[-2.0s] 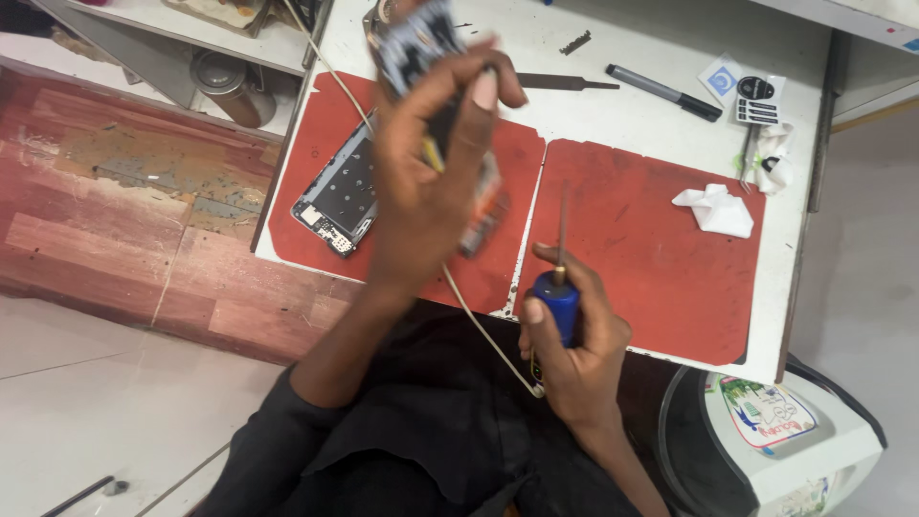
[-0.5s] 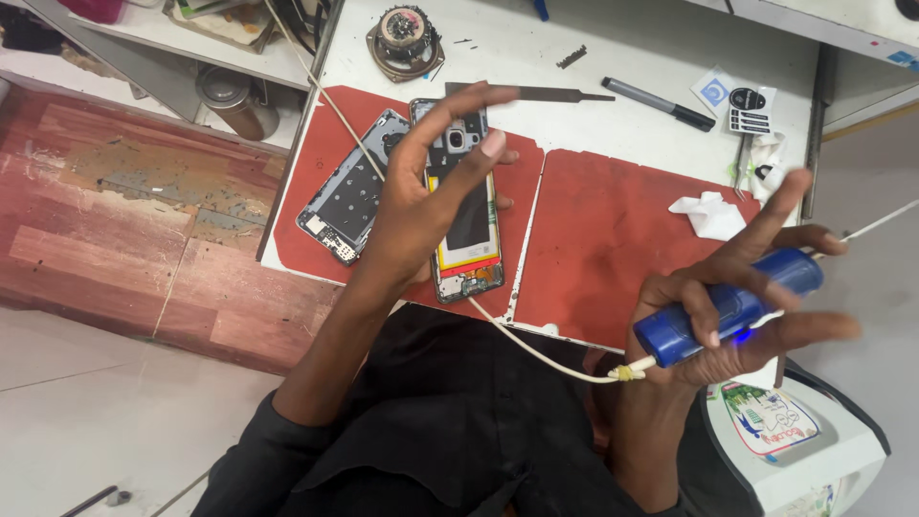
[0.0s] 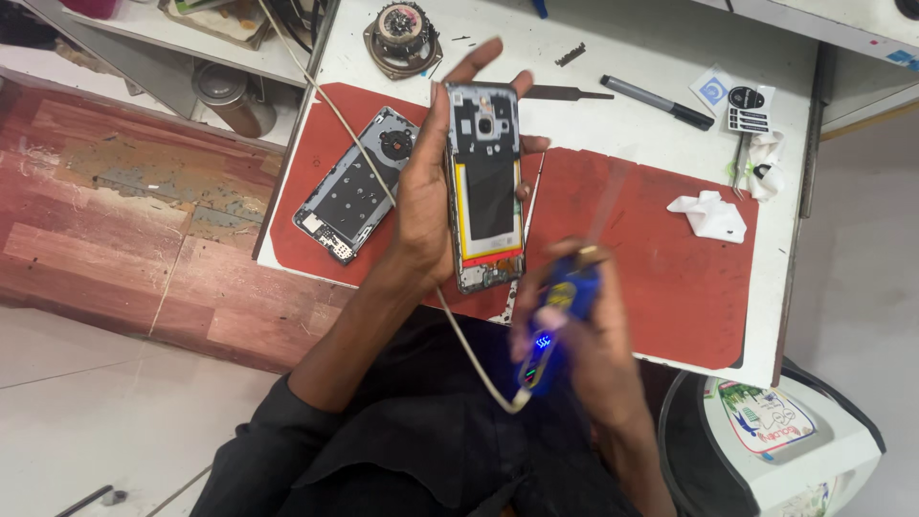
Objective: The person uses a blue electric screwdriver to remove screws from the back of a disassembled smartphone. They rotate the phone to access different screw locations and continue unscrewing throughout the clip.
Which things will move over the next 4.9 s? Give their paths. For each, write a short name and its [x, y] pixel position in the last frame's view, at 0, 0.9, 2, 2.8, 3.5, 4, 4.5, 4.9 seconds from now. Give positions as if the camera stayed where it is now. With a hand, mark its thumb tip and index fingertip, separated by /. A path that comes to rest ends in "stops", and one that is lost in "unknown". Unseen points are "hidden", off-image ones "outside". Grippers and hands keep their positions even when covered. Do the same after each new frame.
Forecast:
opened smartphone with exposed battery: [485, 187] [475, 128] [483, 138] [486, 139] [497, 170] [504, 183] [504, 191] [505, 201]
blue electric screwdriver: [557, 319] [492, 352] [496, 345] [495, 346] [504, 344] [506, 343] [509, 340] [516, 335]
left hand: [425, 88]/[489, 45] [410, 55]/[468, 13] [421, 59]/[486, 45] [426, 50]/[499, 45] [457, 85]/[515, 104] [470, 101]/[528, 114] [442, 105]/[530, 126] [456, 114]/[537, 143]
right hand: [547, 312]/[555, 249] [460, 345]/[453, 300] [466, 339]/[458, 297] [467, 347]/[458, 304] [473, 341]/[468, 307] [474, 339]/[471, 307] [478, 333]/[475, 301] [484, 327]/[480, 293]

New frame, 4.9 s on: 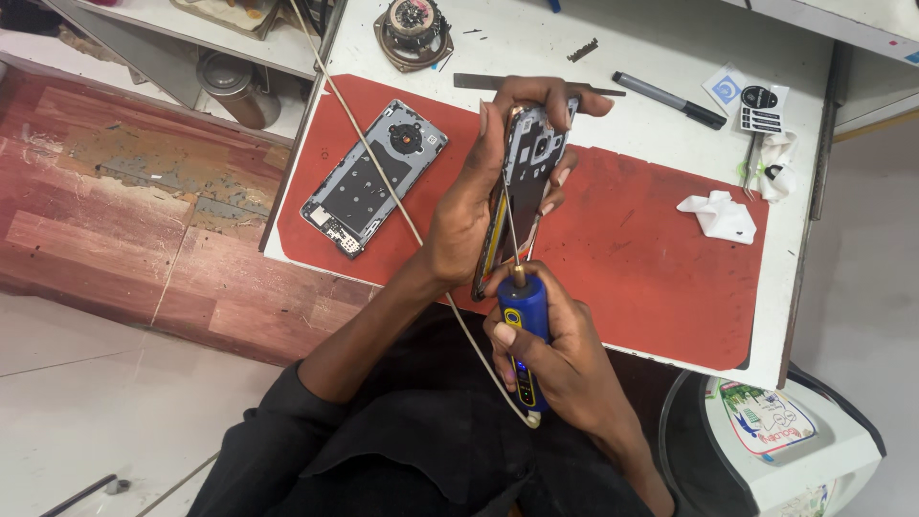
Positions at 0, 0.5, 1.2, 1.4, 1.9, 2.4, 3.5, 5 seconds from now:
opened smartphone with exposed battery: [520, 197] [518, 202] [513, 232] [509, 230] [512, 234] [495, 240] [492, 211] [505, 210]
blue electric screwdriver: [526, 333] [526, 332] [548, 321] [553, 316] [598, 306] [548, 322] [519, 338] [519, 331]
left hand: [471, 105]/[554, 137] [490, 120]/[551, 146] [548, 173]/[578, 159] [541, 168]/[577, 159] [527, 148]/[564, 143] [481, 139]/[541, 146] [430, 123]/[549, 121] [471, 137]/[541, 140]
right hand: [493, 324]/[490, 289] [494, 323]/[491, 288] [519, 303]/[516, 276] [525, 297]/[522, 273] [582, 286]/[566, 225] [532, 300]/[521, 241] [492, 324]/[477, 260] [491, 310]/[488, 268]

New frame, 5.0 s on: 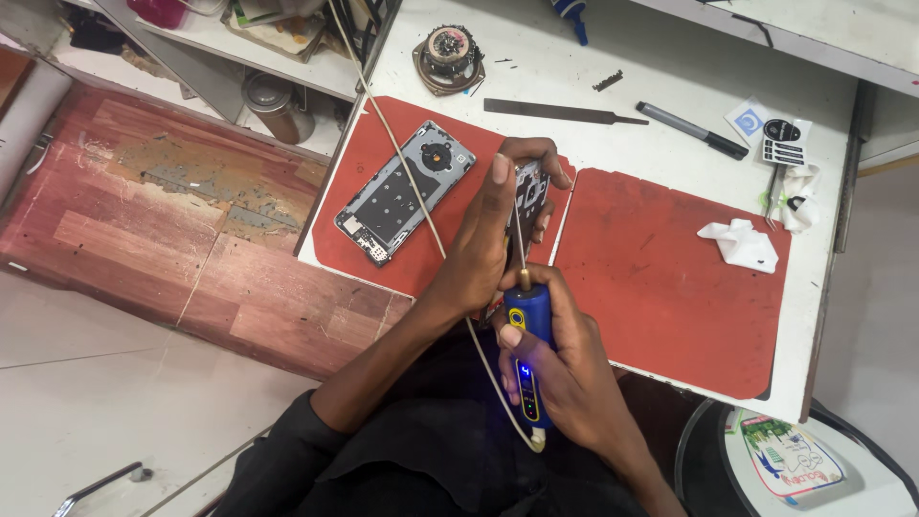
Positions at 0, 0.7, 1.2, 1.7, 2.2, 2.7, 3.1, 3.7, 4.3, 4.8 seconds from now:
opened smartphone with exposed battery: [521, 230] [471, 261] [447, 275] [445, 272] [447, 264] [442, 259] [440, 256] [447, 256] stops
blue electric screwdriver: [530, 346] [581, 323] [555, 314] [558, 313] [558, 314] [556, 317] [557, 321] [552, 324] stops
left hand: [492, 161]/[557, 166] [537, 224]/[556, 207] [520, 242]/[540, 226] [490, 175]/[538, 215] [479, 164]/[531, 202] [466, 153]/[523, 193] [457, 150]/[521, 185] [462, 149]/[520, 186] [471, 156]/[523, 189] [472, 154]/[524, 188]
right hand: [504, 324]/[502, 285] [551, 319]/[566, 272] [526, 320]/[534, 274] [528, 317]/[535, 278] [530, 312]/[532, 278] [528, 315]/[529, 279] [527, 318]/[530, 283] [525, 314]/[526, 285] stops

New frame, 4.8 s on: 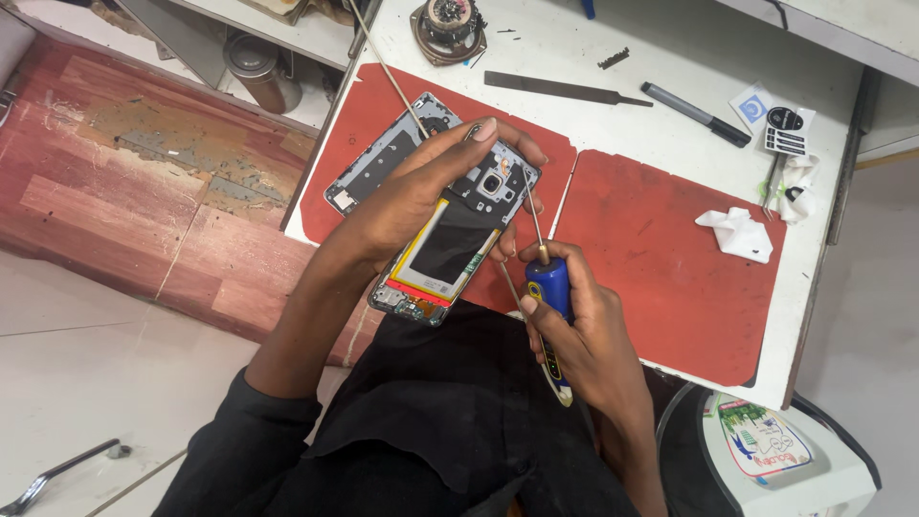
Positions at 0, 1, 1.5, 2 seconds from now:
opened smartphone with exposed battery: [455, 231] [464, 230] [485, 193] [500, 186]
blue electric screwdriver: [550, 304] [550, 308] [560, 322] [566, 313]
left hand: [485, 121]/[535, 161] [484, 120]/[540, 158] [449, 72]/[534, 84] [444, 61]/[534, 70]
right hand: [521, 292]/[524, 263] [525, 293]/[529, 263] [536, 308]/[547, 257] [524, 306]/[554, 251]

